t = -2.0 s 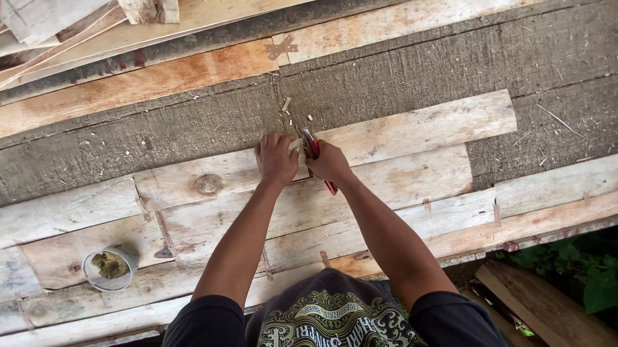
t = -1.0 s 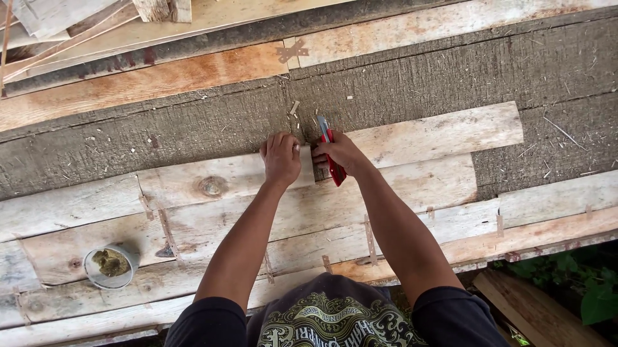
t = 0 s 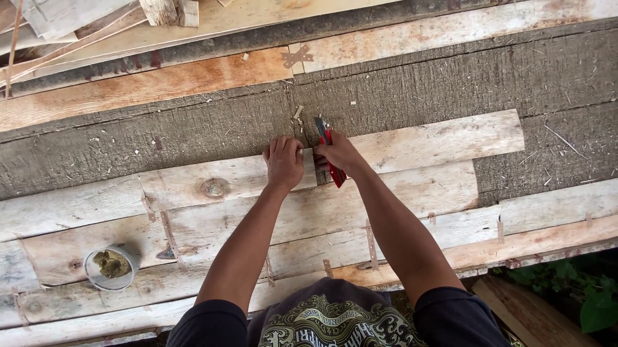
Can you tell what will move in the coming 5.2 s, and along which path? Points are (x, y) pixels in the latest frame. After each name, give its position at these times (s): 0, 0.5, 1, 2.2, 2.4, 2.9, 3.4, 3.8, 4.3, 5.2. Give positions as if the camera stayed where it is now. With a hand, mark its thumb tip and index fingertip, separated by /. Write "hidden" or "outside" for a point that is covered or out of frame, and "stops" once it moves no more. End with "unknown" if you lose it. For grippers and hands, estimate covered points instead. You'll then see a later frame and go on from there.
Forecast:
red utility knife: (329, 151) (346, 137) (336, 134) (358, 95) (354, 94) (320, 113) (323, 111) (327, 122) (324, 121) (323, 87)
bunch of small wood scraps: (300, 150) (305, 150) (309, 147) (301, 115) (296, 112) (301, 123) (299, 123) (297, 123) (294, 124) (286, 82)
left hand: (301, 150)/(300, 150) (306, 154)/(300, 150) (314, 146)/(307, 142) (298, 112)/(298, 106) (295, 113)/(294, 105) (302, 130)/(305, 128) (303, 125)/(304, 120) (302, 134)/(307, 130) (295, 125)/(292, 123) (285, 85)/(285, 83)
right hand: (315, 150)/(318, 143) (330, 135)/(335, 127) (326, 136)/(332, 129) (352, 100)/(358, 93) (349, 101)/(355, 94) (318, 122)/(319, 111) (315, 116)/(319, 109) (318, 127)/(322, 119) (317, 123)/(320, 115) (311, 83)/(316, 78)

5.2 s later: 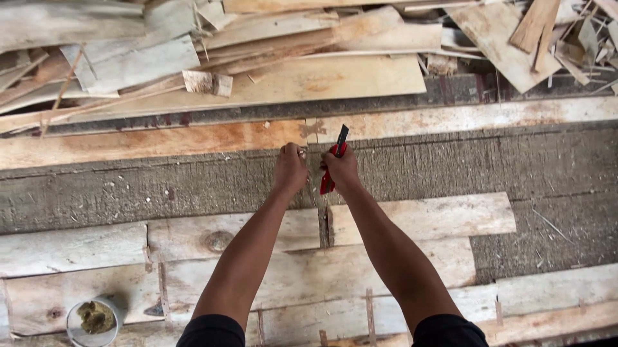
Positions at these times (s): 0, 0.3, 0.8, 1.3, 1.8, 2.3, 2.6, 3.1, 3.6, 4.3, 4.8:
red utility knife: (334, 160) (329, 90) (305, 125) (314, 120) (360, 188) (370, 221) (364, 217) (356, 219) stops
bunch of small wood scraps: (301, 152) (288, 79) (268, 127) (281, 99) hidden hidden hidden hidden hidden hidden hidden
left hand: (301, 155)/(300, 153) (294, 90)/(284, 73) (275, 129)/(270, 125) (280, 96)/(284, 101) (316, 214)/(312, 191) (316, 242)/(317, 215) (314, 240)/(318, 215) (314, 241)/(318, 215) (316, 242)/(318, 215) (322, 244)/(319, 215) (324, 244)/(318, 215)
right hand: (324, 156)/(329, 152) (312, 77)/(326, 70) (290, 120)/(301, 114) (297, 108)/(309, 107) (347, 191)/(359, 185) (363, 233)/(364, 207) (360, 230)/(358, 205) (352, 232)/(351, 208) stops

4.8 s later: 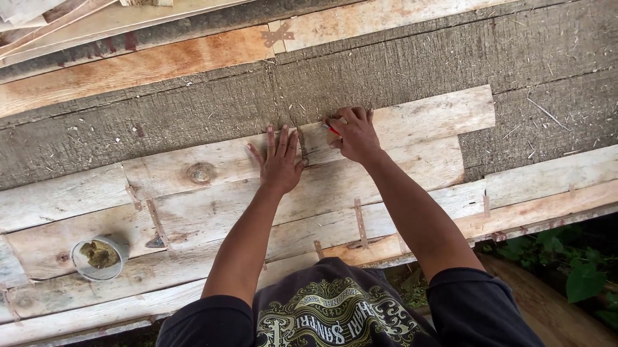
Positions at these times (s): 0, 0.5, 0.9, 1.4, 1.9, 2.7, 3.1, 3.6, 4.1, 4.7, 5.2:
red utility knife: (335, 132) (426, 165) (454, 187) (454, 181) (412, 165) (354, 176) (372, 172) stops
left hand: (305, 162)/(295, 132) (318, 193)/(308, 160) (310, 220)/(301, 187) (305, 215)/(300, 186) (306, 215)/(301, 184) (306, 218)/(301, 185) (314, 219)/(305, 185) (327, 201)/(316, 166) stops
right hand: (331, 146)/(329, 122) (405, 168)/(427, 149) (438, 179)/(465, 167) (438, 176)/(465, 162) (401, 170)/(414, 151) (347, 182)/(353, 161) (364, 176)/(374, 160) (369, 175)/(381, 156) stops

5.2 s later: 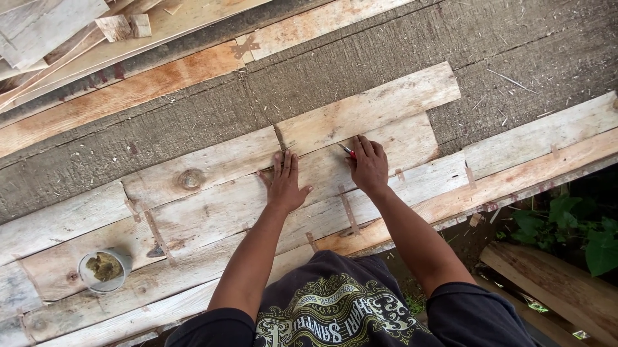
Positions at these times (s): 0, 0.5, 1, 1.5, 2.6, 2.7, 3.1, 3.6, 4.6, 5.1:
red utility knife: (352, 154) (352, 155) (346, 161) (344, 160) (343, 143) (335, 135) (331, 120) (329, 122) (317, 138) (315, 139)
left hand: (311, 188)/(295, 155) (312, 188)/(295, 155) (309, 189)/(290, 154) (297, 188)/(279, 157) (298, 187)/(287, 158) (298, 187)/(287, 158) (298, 187)/(287, 157) (298, 185)/(287, 157) (292, 186)/(275, 154) (292, 185)/(272, 153)
right hand: (347, 159)/(355, 138) (347, 160)/(354, 139) (334, 162)/(333, 142) (334, 162)/(332, 142) (331, 144)/(331, 117) (330, 137)/(333, 110) (328, 127)/(333, 100) (325, 131)/(332, 105) (314, 148)/(321, 119) (312, 148)/(319, 119)

